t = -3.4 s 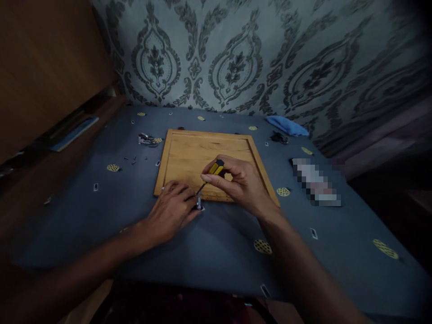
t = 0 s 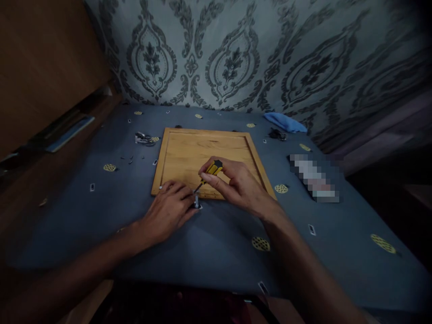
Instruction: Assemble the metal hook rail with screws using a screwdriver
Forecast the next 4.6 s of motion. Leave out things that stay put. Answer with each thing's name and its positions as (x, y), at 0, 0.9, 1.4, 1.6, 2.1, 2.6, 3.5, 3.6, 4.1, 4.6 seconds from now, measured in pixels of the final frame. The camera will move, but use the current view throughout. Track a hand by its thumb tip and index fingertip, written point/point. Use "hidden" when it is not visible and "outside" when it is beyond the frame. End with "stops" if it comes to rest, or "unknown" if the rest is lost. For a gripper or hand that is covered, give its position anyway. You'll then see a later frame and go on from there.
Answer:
yellow and black screwdriver: (210, 172) (213, 167) (215, 162) (216, 164) (215, 175) stops
left hand: (198, 208)/(195, 203) (198, 208)/(196, 203) (197, 208)/(195, 204) (197, 209)/(196, 203) (197, 208)/(197, 203) (196, 207)/(195, 203) (200, 204)/(198, 202) (199, 204)/(198, 201) (200, 202)/(199, 199) (195, 197)/(193, 191)
right hand: (197, 173)/(201, 178) (202, 163)/(209, 174) (208, 154)/(211, 163) (213, 156)/(216, 159) (216, 179)/(212, 179) (202, 198)/(195, 197) (201, 203)/(195, 202) stops

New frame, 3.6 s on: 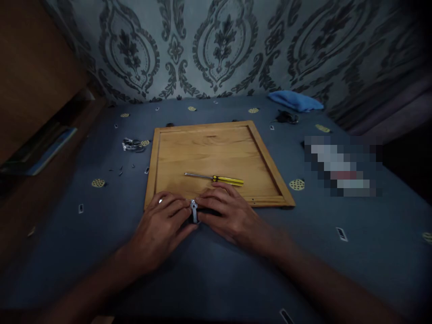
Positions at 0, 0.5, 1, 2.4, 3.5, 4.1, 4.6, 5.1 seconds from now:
metal hook rail: (193, 208) (194, 209) (189, 205) (175, 207) (176, 207) (175, 207) (174, 207) (178, 210)
left hand: (197, 219)/(196, 216) (197, 218)/(196, 212) (191, 213)/(188, 205) (116, 178)/(119, 178) (123, 180)/(123, 187) (129, 182)/(130, 177) (151, 187)/(150, 193) (182, 196)/(177, 203)

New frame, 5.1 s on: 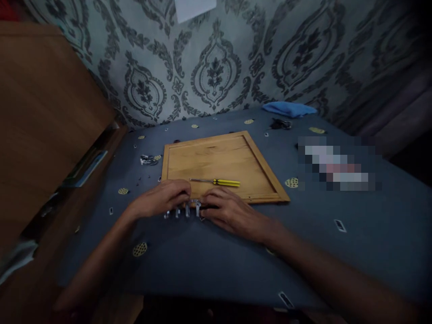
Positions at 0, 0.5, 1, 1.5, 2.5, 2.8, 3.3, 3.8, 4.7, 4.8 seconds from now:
metal hook rail: (186, 208) (192, 211) (192, 210) (190, 210) (193, 207) (194, 208) (193, 209) (193, 208) stops
left hand: (188, 195)/(185, 201) (198, 199)/(200, 204) (198, 201)/(197, 206) (200, 198)/(198, 203) (200, 217)/(198, 197) stops
right hand: (204, 216)/(199, 218) (205, 215)/(200, 216) (205, 216)/(201, 217) (206, 216)/(200, 217) (204, 214)/(199, 216) (208, 206)/(204, 208) (208, 217)/(206, 217) (208, 216)/(207, 215) (211, 219)/(210, 221) (211, 219)/(211, 221)

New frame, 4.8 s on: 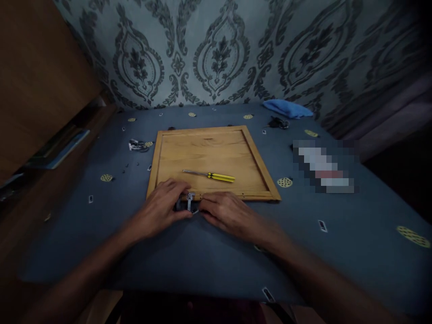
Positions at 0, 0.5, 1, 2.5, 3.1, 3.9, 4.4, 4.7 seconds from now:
yellow and black screwdriver: (211, 176) (211, 176) (211, 176) (211, 176) (211, 176) (210, 177) (226, 160) (206, 166)
left hand: (190, 212)/(190, 190) (190, 214)/(191, 193) (193, 214)/(192, 199) (193, 211)/(191, 201) (192, 214)/(191, 199) stops
right hand: (201, 212)/(201, 215) (199, 200)/(199, 204) (193, 197)/(191, 199) (190, 196)/(189, 200) (191, 198)/(187, 198) (217, 180)/(214, 178) (223, 154)/(238, 155) (198, 164)/(205, 168)

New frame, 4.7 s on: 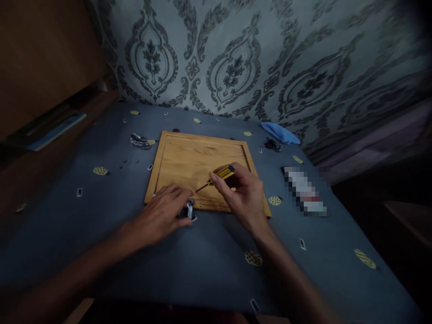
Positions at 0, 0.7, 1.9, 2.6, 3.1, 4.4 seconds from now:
yellow and black screwdriver: (217, 177) (221, 184) (216, 191) (214, 192) (212, 192) (209, 186)
metal hook rail: (189, 207) (189, 207) (189, 208) (178, 209) (183, 207) (188, 209)
left hand: (190, 218)/(192, 204) (188, 220)/(191, 206) (190, 220)/(193, 201) (197, 198)/(196, 185) (190, 219)/(194, 190) (190, 217)/(193, 196)
right hand: (210, 174)/(214, 179) (210, 183)/(208, 188) (201, 194)/(201, 200) (199, 194)/(199, 195) (198, 198)/(196, 196) (205, 189)/(197, 182)

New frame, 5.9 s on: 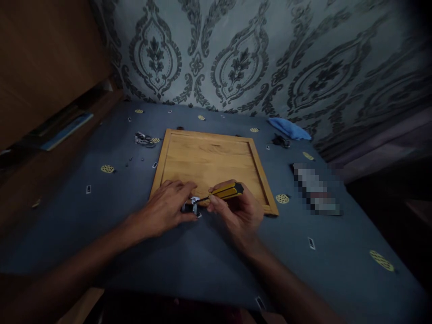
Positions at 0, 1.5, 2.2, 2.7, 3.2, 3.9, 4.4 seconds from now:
metal hook rail: (192, 203) (193, 204) (192, 203) (182, 202) (187, 202) (193, 203) (193, 203)
left hand: (194, 216)/(198, 192) (194, 218)/(197, 192) (195, 217)/(199, 192) (188, 188)/(191, 173) (191, 215)/(197, 186) (196, 217)/(200, 193) (194, 216)/(199, 191)
right hand: (207, 193)/(212, 198) (214, 188)/(217, 192) (212, 186)/(216, 192) stops

